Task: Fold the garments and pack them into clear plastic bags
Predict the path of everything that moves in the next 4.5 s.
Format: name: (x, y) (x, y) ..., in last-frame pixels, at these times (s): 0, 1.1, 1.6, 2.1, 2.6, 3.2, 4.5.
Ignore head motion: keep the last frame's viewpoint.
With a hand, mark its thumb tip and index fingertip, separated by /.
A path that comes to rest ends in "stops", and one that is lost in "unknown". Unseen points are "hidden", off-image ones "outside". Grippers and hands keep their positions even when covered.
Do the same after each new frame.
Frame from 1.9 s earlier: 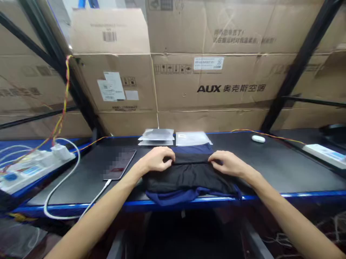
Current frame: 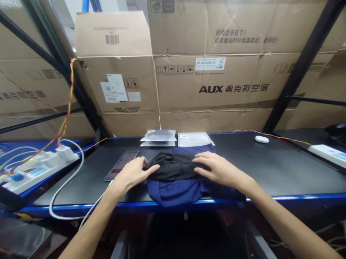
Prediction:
black garment: (178, 167) (201, 164) (197, 165) (209, 163) (216, 164) (207, 165) (207, 164)
clear plastic bag: (195, 139) (195, 139) (195, 139) (195, 139) (195, 139) (195, 139) (188, 146)
left hand: (158, 165)/(148, 167) (201, 178)/(202, 171) (182, 166)/(169, 172) (199, 153)/(194, 146) (219, 176)/(218, 161) (182, 170)/(183, 158) (179, 159)/(187, 156)
right hand: (197, 170)/(192, 163) (215, 167)/(208, 159) (216, 170)/(211, 162) (232, 164)/(227, 157) (231, 163)/(226, 159) (211, 169)/(200, 161) (216, 173)/(201, 160)

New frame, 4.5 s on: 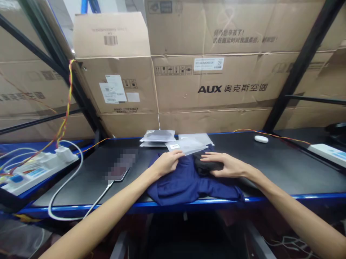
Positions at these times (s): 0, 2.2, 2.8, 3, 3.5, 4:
black garment: (207, 164) hidden (185, 155) hidden hidden hidden
left hand: (178, 159)/(186, 156) (179, 154)/(181, 151) (178, 154)/(181, 152) (177, 154)/(181, 152) (176, 154)/(180, 153) (174, 153)/(178, 153)

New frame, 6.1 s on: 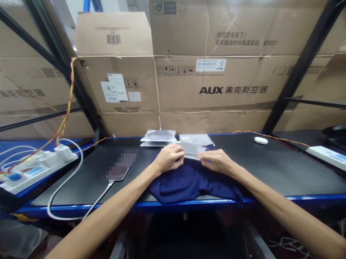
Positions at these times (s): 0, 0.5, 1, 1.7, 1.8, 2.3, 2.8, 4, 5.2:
clear plastic bag: (190, 150) (188, 149) (192, 151) (166, 131) stops
left hand: (183, 157)/(183, 159) (165, 152)/(166, 153) (182, 157)/(190, 148) (162, 134)/(166, 128) (164, 137)/(167, 130) (172, 145)/(172, 135) (179, 170)/(183, 158) (174, 154)/(178, 149) (170, 172)/(173, 171)
right hand: (202, 159)/(198, 162) (209, 158)/(207, 161) unknown

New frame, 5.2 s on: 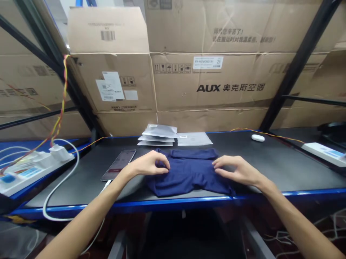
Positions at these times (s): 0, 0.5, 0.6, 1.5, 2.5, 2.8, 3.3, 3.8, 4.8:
navy blue garment: (189, 173) (188, 169) (189, 165) (176, 161) (192, 160) (194, 161) (185, 160) (195, 160) (192, 162)
left hand: (168, 171)/(170, 169) (158, 180)/(160, 179) (159, 169)/(159, 170) (156, 160)/(146, 163) (182, 156)/(183, 153) (186, 158)/(184, 160) (169, 159)/(164, 156) (197, 169)/(199, 155) (175, 159)/(179, 150)
right hand: (217, 171)/(213, 169) (227, 181)/(222, 181) (226, 169)/(222, 170) (190, 167)/(184, 157) (199, 165)/(194, 156) (203, 165)/(197, 155) (200, 162)/(195, 153) (209, 162)/(204, 155) (197, 167)/(189, 158)

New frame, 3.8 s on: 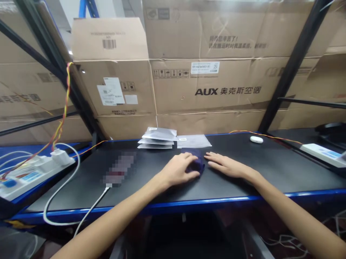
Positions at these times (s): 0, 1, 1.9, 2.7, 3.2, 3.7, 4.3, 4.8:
navy blue garment: (195, 163) (191, 165) (199, 164) (204, 165) (194, 167) (190, 159) (188, 157) (187, 151)
clear plastic bag: (193, 141) (193, 141) (191, 145) (188, 149) (190, 148) (188, 147) stops
left hand: (197, 171)/(198, 157) (175, 162)/(178, 153) (182, 155)/(183, 155) (181, 161)/(187, 159) (183, 162)/(189, 156) (183, 158)/(186, 156) (181, 158)/(183, 157) (180, 160)/(183, 158)
right hand: (208, 164)/(204, 157) (197, 169)/(189, 160) (206, 177)/(195, 160) (214, 168)/(202, 162) (203, 174)/(191, 165) (194, 161)/(191, 158) (190, 162)/(185, 156) (185, 156)/(187, 151)

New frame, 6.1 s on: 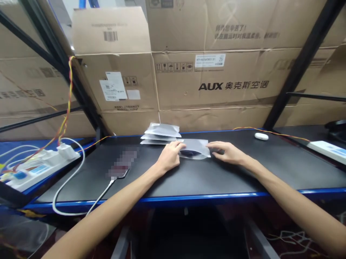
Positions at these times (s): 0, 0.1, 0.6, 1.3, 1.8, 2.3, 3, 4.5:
clear plastic bag: (194, 148) (194, 148) (193, 148) (191, 148) (195, 150) (197, 152) (171, 120) (160, 125)
left hand: (177, 154)/(186, 149) (183, 155)/(189, 150) (190, 158)/(193, 155) (193, 160)/(192, 160) (178, 154)/(178, 156) (181, 157)/(187, 150) (162, 127)/(169, 121) (179, 162)/(180, 149)
right hand: (213, 153)/(205, 147) (212, 156)/(203, 151) (206, 158)/(202, 159) (204, 161)/(200, 162) (212, 162)/(209, 165) (217, 163)/(212, 165) (210, 166)/(217, 171) (188, 162)/(184, 149)

